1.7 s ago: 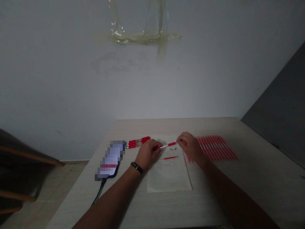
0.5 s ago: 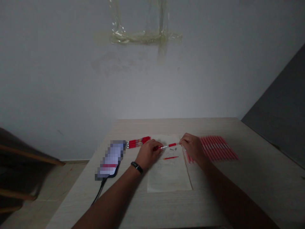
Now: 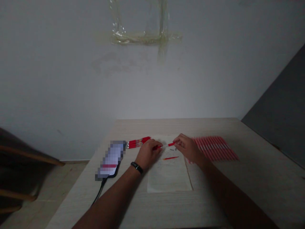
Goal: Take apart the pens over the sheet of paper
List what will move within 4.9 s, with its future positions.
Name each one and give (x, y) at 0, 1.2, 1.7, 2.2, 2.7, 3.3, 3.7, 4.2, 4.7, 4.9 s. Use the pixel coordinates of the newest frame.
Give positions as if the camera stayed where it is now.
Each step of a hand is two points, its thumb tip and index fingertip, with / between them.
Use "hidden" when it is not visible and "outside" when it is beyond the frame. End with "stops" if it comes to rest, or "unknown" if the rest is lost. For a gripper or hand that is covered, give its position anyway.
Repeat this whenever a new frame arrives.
red retractable pen: (165, 146) (165, 147) (165, 148) (165, 148) (165, 149) (163, 146) (163, 146) (160, 145) stops
red ink refill: (171, 158) (171, 158) (171, 158) (171, 158) (171, 158) (171, 158) (172, 157) (173, 152) (180, 137) (178, 138)
right hand: (176, 144)/(174, 144) (173, 148)/(173, 146) (172, 147)/(174, 150) (172, 146)/(173, 147) (173, 145)/(173, 145) (173, 146)/(176, 148) (172, 158)/(172, 159) (173, 152)/(172, 152) (180, 138)/(177, 138) (180, 139)/(177, 139)

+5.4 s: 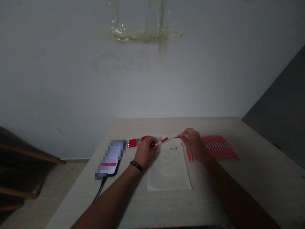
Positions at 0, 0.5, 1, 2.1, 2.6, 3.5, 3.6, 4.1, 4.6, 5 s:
small metal pen spring: (172, 149) (172, 149) (172, 149) (172, 149) (174, 141) hidden hidden hidden hidden hidden
right hand: (181, 137)/(178, 138) (175, 145)/(173, 141) (175, 143)/(177, 145) (173, 150)/(174, 150) (178, 142)/(176, 141) (176, 143)/(174, 143) (176, 143)/(173, 143) (174, 145)/(172, 142) (177, 144)/(176, 145) (175, 145)/(175, 147)

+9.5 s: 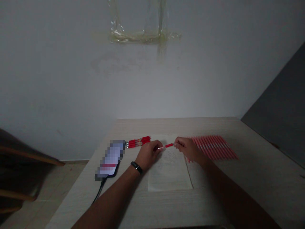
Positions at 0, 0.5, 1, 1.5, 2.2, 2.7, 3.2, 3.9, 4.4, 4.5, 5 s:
red retractable pen: (163, 148) (163, 147) (163, 149) (163, 149) (163, 144) (160, 143) (160, 145) (160, 144) (162, 145) (163, 146) (173, 143)
right hand: (176, 144)/(176, 149) (175, 145)/(176, 148) (175, 147)/(176, 151) (175, 145)/(176, 151) (176, 141)/(174, 143) (174, 147)/(171, 147) (173, 148)/(171, 148) (173, 148)/(170, 147) (171, 151)/(170, 149) (172, 150)/(171, 148) (176, 141)/(174, 141)

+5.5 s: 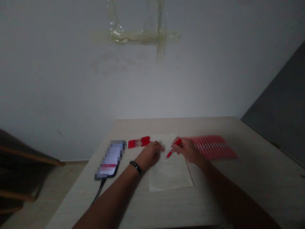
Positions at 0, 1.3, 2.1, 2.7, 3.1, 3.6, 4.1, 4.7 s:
red retractable pen: (174, 148) (178, 139) (166, 144) (161, 140) stops
left hand: (155, 155)/(165, 152) (156, 154)/(165, 153) (164, 144)/(166, 142) (158, 139)/(160, 139) stops
right hand: (172, 146)/(172, 149) (178, 137)/(178, 139) (169, 147)/(172, 144) (176, 142)/(175, 142) (176, 142)/(174, 142) (176, 144)/(174, 143) (176, 143)/(173, 142) (174, 144)/(172, 141)

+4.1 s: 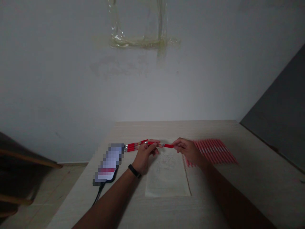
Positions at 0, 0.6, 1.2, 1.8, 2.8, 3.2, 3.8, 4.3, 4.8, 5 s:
red retractable pen: (161, 145) (162, 145) (170, 159) (159, 146) (191, 135) (191, 134) (191, 134) stops
left hand: (158, 143)/(160, 143) (159, 144)/(161, 143) (171, 164)/(172, 160) (163, 150)/(160, 151) (165, 158)/(164, 152) (165, 158)/(165, 153) stops
right hand: (175, 147)/(173, 146) (174, 148)/(172, 145) (175, 146)/(172, 141) (167, 157)/(167, 154) (193, 138)/(194, 137) (193, 137)/(194, 137) (194, 137)/(194, 136) (195, 139)/(193, 138) (186, 140)/(184, 140) (175, 151)/(173, 151)

